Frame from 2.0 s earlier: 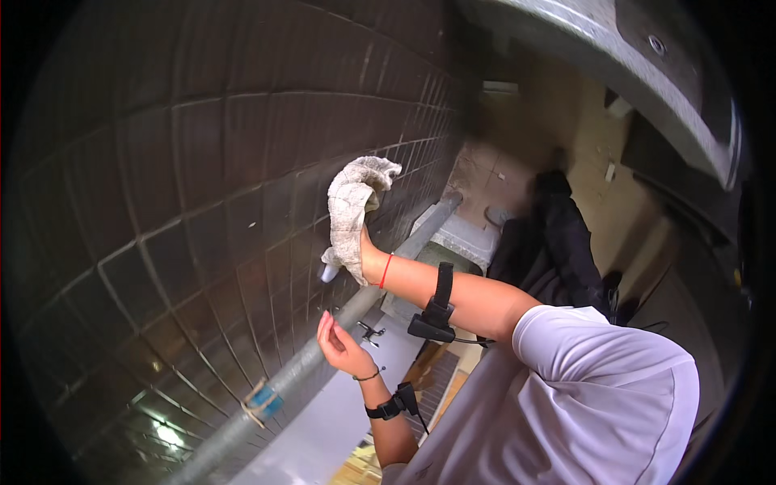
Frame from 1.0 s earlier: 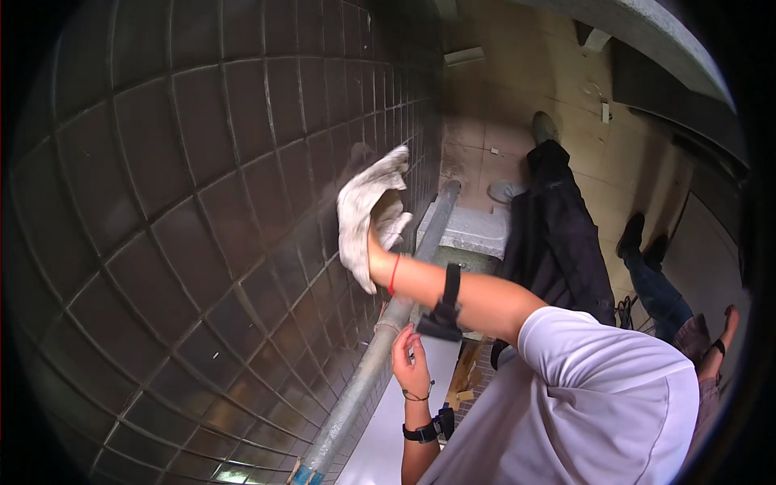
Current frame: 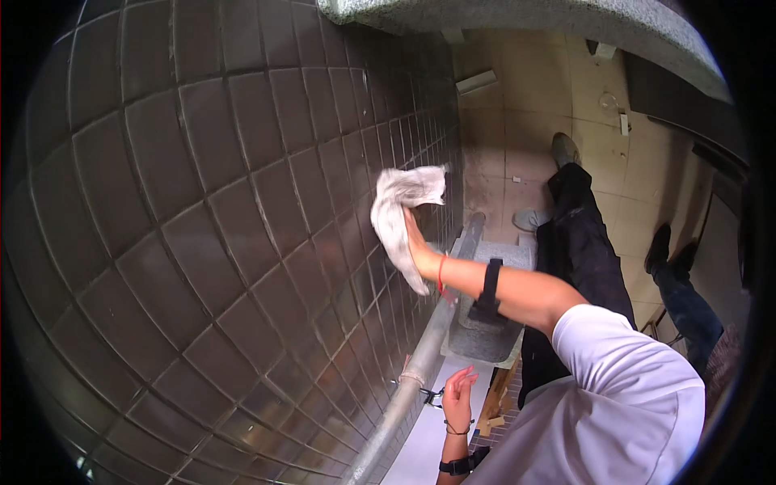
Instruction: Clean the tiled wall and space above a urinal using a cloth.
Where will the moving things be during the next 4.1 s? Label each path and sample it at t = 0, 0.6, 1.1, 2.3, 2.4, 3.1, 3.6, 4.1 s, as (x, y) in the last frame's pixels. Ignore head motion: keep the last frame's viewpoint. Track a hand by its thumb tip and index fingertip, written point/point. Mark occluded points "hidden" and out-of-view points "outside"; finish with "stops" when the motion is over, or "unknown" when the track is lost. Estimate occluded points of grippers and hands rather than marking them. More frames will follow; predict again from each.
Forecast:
off-white cleaning cloth: (395, 212) (385, 178) (372, 107) (379, 139) (378, 119) (395, 75) (401, 78) (381, 74)
left hand: (468, 379)/(467, 370) (470, 368)/(470, 358) (487, 364)/(487, 353) (464, 293)/(469, 288) (461, 294)/(465, 289) (470, 315)/(475, 310) (467, 310)/(472, 306) (467, 309)/(472, 305)
right hand: (383, 227)/(382, 200) (372, 185)/(375, 152) (358, 107)/(361, 86) (383, 146)/(385, 127) (369, 120)/(370, 104) (377, 83)/(382, 64) (406, 71)/(410, 64) (378, 60)/(376, 58)

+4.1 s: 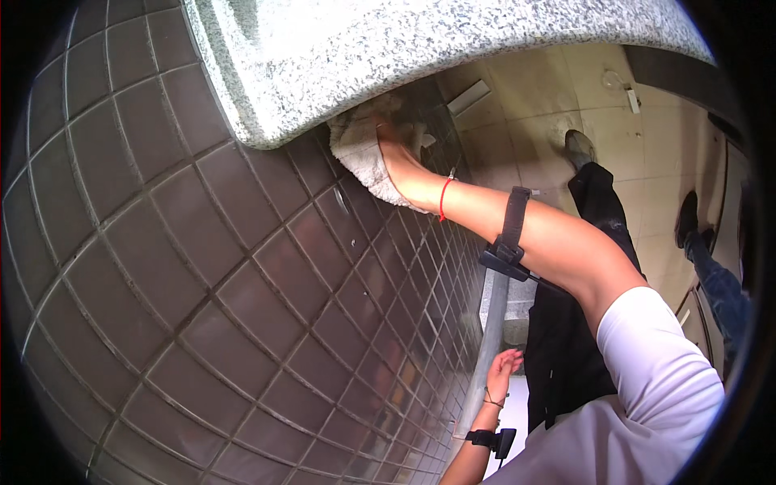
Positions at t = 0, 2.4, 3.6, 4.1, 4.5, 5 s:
off-white cleaning cloth: (363, 152) (432, 258) (425, 255) (454, 295) (418, 212) (402, 177)
left hand: (510, 357)/(515, 349) (527, 361)/(531, 355) (515, 362)/(520, 356) (518, 362)/(523, 354) (515, 356)/(521, 350) (519, 356)/(521, 345)
right hand: (353, 140)/(351, 129) (438, 264)/(423, 259) (420, 262)/(416, 240) (450, 298)/(448, 283) (425, 209)/(411, 201) (397, 179)/(399, 170)

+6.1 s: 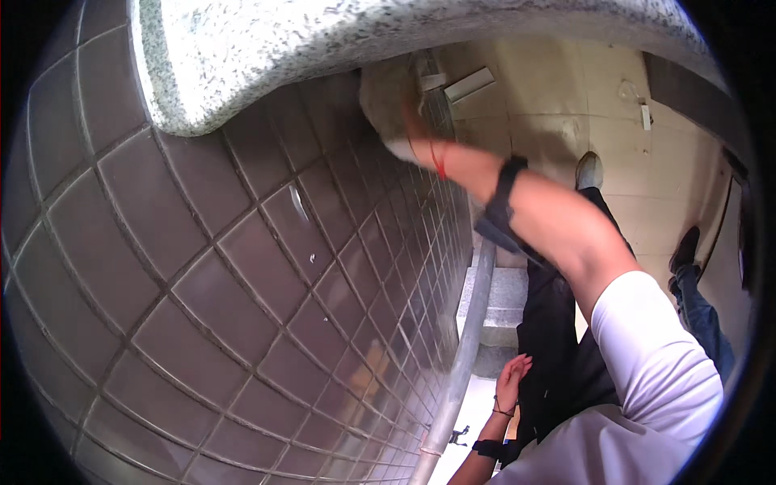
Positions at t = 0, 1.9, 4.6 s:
off-white cleaning cloth: (389, 104) (422, 285) (403, 140)
left hand: (519, 366)/(523, 355) (509, 371)/(510, 361) (553, 329)/(523, 316)
right hand: (381, 103)/(380, 103) (431, 268)/(414, 265) (422, 132)/(415, 121)

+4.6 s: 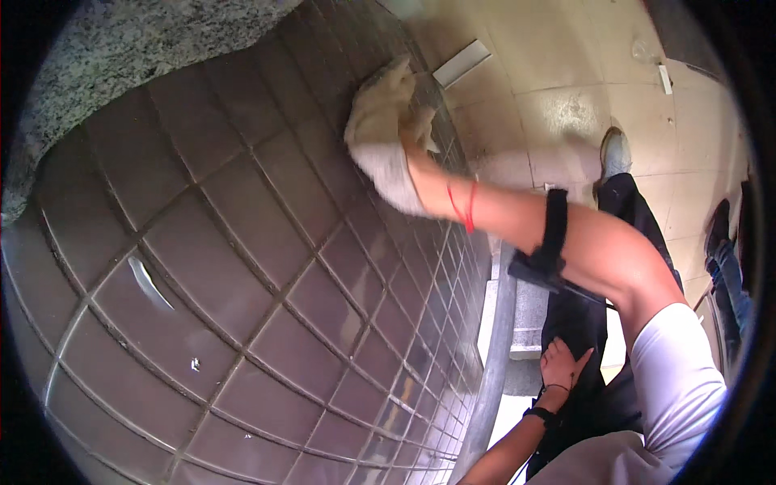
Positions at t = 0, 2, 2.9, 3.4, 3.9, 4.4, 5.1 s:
off-white cleaning cloth: (381, 136) (376, 225) (431, 356) (430, 376) (370, 381) (401, 350) (407, 369)
left hand: (594, 350)/(558, 337) (582, 365)/(564, 338) (592, 344)/(572, 323) (612, 327)/(589, 316) (577, 306)/(555, 303) (502, 382)/(494, 383) (463, 449)/(458, 458)
right hand: (405, 121)/(392, 107) (373, 255)/(368, 231) (426, 381)/(411, 356) (434, 407)/(412, 392) (392, 398)/(376, 386) (418, 360)/(382, 368) (417, 376)/(383, 386)

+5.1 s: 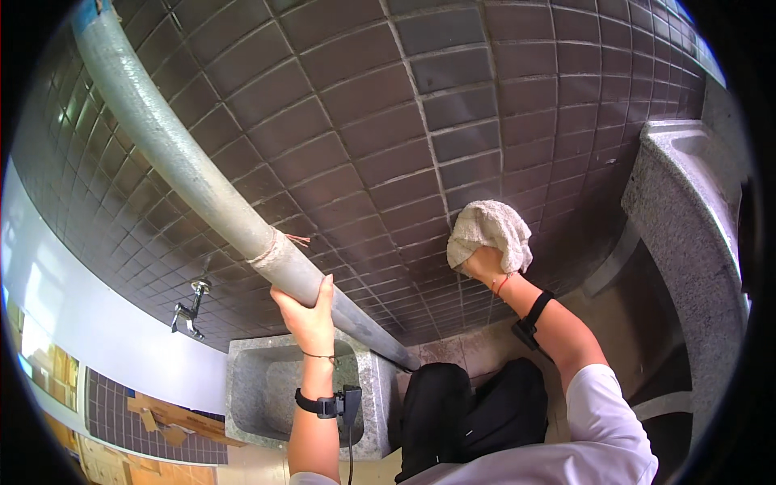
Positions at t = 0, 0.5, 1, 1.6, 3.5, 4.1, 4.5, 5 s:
off-white cleaning cloth: (490, 233) (467, 107) (408, 12) (508, 41) (412, 308) (399, 310) (379, 297) (370, 294)
right hand: (457, 242)/(463, 213) (421, 149)/(419, 119) (389, 57)/(402, 19) (471, 32)/(462, 1) (401, 304)/(394, 307) (380, 318)/(370, 314) (360, 303)/(352, 298) (348, 306)/(338, 295)

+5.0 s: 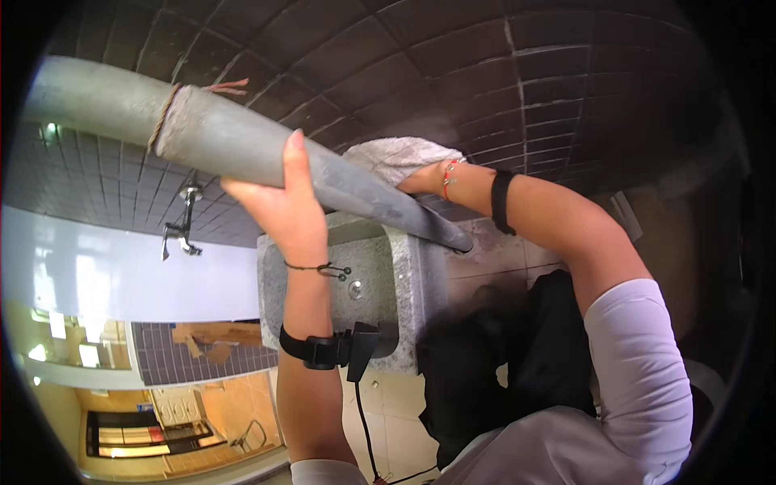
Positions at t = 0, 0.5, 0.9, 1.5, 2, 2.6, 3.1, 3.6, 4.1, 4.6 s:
off-white cleaning cloth: (398, 160) (500, 126) (606, 111) (567, 80) (560, 47) (488, 50) (542, 151) (557, 161) (559, 157) (469, 169)
left hand: (294, 138)/(248, 144) (297, 139)/(244, 148) (287, 141)/(243, 149) (290, 143)/(240, 152) (294, 146)/(243, 154) (278, 145)/(239, 153) (283, 143)/(239, 151) (276, 144)/(239, 151) (271, 150)/(239, 156) (277, 147)/(237, 147)
right hand: (366, 179)/(356, 165) (510, 89)/(483, 89) (588, 117)/(569, 96) (545, 106)/(518, 77) (546, 68)/(522, 35) (496, 90)/(495, 64) (526, 159)/(517, 139) (540, 169)/(533, 148) (563, 159)/(552, 135) (476, 181)/(455, 160)

